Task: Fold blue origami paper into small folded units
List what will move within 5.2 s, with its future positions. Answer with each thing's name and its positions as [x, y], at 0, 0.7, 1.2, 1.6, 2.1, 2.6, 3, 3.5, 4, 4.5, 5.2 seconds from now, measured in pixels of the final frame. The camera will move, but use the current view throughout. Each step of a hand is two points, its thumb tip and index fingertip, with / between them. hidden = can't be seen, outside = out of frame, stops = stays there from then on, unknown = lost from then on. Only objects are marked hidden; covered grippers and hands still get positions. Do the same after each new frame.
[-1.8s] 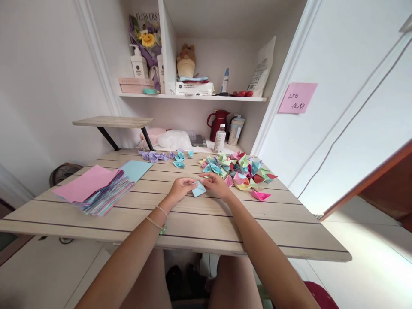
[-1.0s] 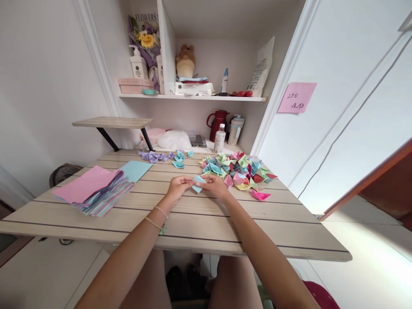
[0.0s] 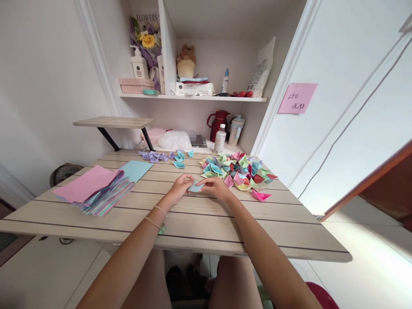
light blue origami paper: [195, 187] [198, 176] [198, 181] [198, 182] [197, 188] [195, 181] [198, 182] [198, 184] [196, 182] [195, 182] [198, 178]
left hand: [195, 181]/[193, 180] [195, 179]/[195, 180] [198, 184]/[199, 180] [199, 185]/[199, 182] [199, 184]/[198, 185] [194, 178]/[194, 180] [196, 180]/[199, 183] [197, 181]/[199, 182] [198, 189]/[200, 188] [195, 184]/[197, 179] [199, 185]/[194, 175]
right hand: [200, 190]/[197, 185] [204, 178]/[202, 178] [201, 181]/[200, 178] [201, 181]/[201, 180] [199, 184]/[200, 182] [199, 184]/[199, 178] [201, 184]/[199, 177] [200, 185]/[198, 184] [199, 185]/[195, 183] [199, 184]/[196, 179] [201, 183]/[203, 176]

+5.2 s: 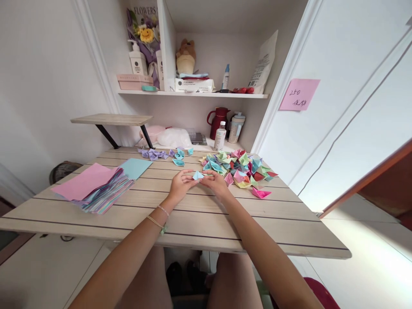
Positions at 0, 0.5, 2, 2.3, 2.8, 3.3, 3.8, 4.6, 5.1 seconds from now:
left hand: [199, 183]/[194, 172] [199, 182]/[198, 179] [198, 181]/[199, 176] [198, 181]/[199, 176] [197, 180]/[198, 176] [198, 181]/[199, 177] [196, 183]/[193, 173] [197, 180]/[193, 171] [202, 189]/[200, 178]
right hand: [200, 180]/[203, 174] [200, 180]/[200, 178] [201, 180]/[202, 178] [201, 180]/[202, 178] [200, 182]/[199, 178] [201, 183]/[198, 178] [202, 183]/[197, 179] [203, 184]/[201, 184] [201, 184]/[199, 183]

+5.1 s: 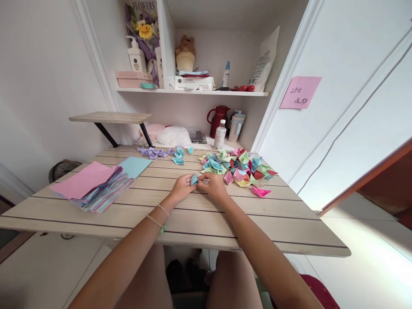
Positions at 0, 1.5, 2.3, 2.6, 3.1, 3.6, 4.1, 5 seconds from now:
left hand: [201, 187]/[200, 177] [197, 177]/[199, 170] [198, 177]/[198, 173] [199, 180]/[198, 173] [201, 184]/[194, 176] [200, 181]/[193, 177] [199, 181]/[193, 176] [196, 178]/[194, 174]
right hand: [201, 182]/[199, 182] [200, 177]/[200, 178] [198, 177]/[198, 179] [199, 179]/[197, 180] [200, 178]/[196, 179] [201, 176]/[200, 173] [201, 179]/[202, 179] [200, 179]/[200, 178]

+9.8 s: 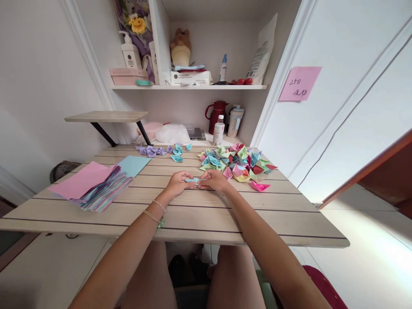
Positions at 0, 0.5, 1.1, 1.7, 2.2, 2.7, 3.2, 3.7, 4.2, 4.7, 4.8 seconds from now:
left hand: [197, 185]/[192, 179] [191, 172]/[190, 171] [194, 175]/[193, 169] [196, 179]/[195, 168] [193, 180]/[194, 170] [191, 179]/[193, 172] [191, 177]/[193, 171] [193, 176]/[194, 172] [194, 176]/[193, 172] [197, 179]/[196, 173] [196, 181]/[196, 174]
right hand: [198, 183]/[203, 180] [198, 177]/[200, 175] [200, 177]/[201, 172] [199, 175]/[197, 176] [197, 176]/[196, 175] [195, 176]/[195, 178] [195, 175]/[196, 178] [196, 174]/[195, 176] stops

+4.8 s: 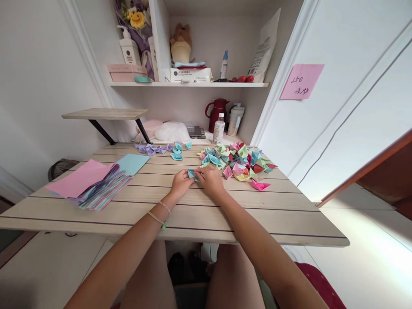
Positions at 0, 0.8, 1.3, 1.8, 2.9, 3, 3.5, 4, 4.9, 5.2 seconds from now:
light blue origami paper: [192, 174] [191, 175] [191, 174] [193, 176] [193, 179] [193, 179] [193, 181] [195, 182] [184, 172] hidden
left hand: [196, 180]/[195, 173] [194, 179]/[192, 173] [193, 178]/[192, 173] [194, 178]/[194, 174] [194, 182]/[190, 170] [194, 182]/[189, 170] [195, 184]/[188, 170] [197, 185]/[189, 170] [185, 175]/[184, 173] unknown
right hand: [195, 173]/[194, 173] [198, 177]/[194, 174] [200, 176]/[195, 175] [200, 176]/[195, 177] [200, 178]/[198, 181] [199, 179]/[198, 181] [199, 181]/[196, 178] [197, 179]/[195, 179] [208, 165]/[205, 164] [199, 171]/[196, 171]

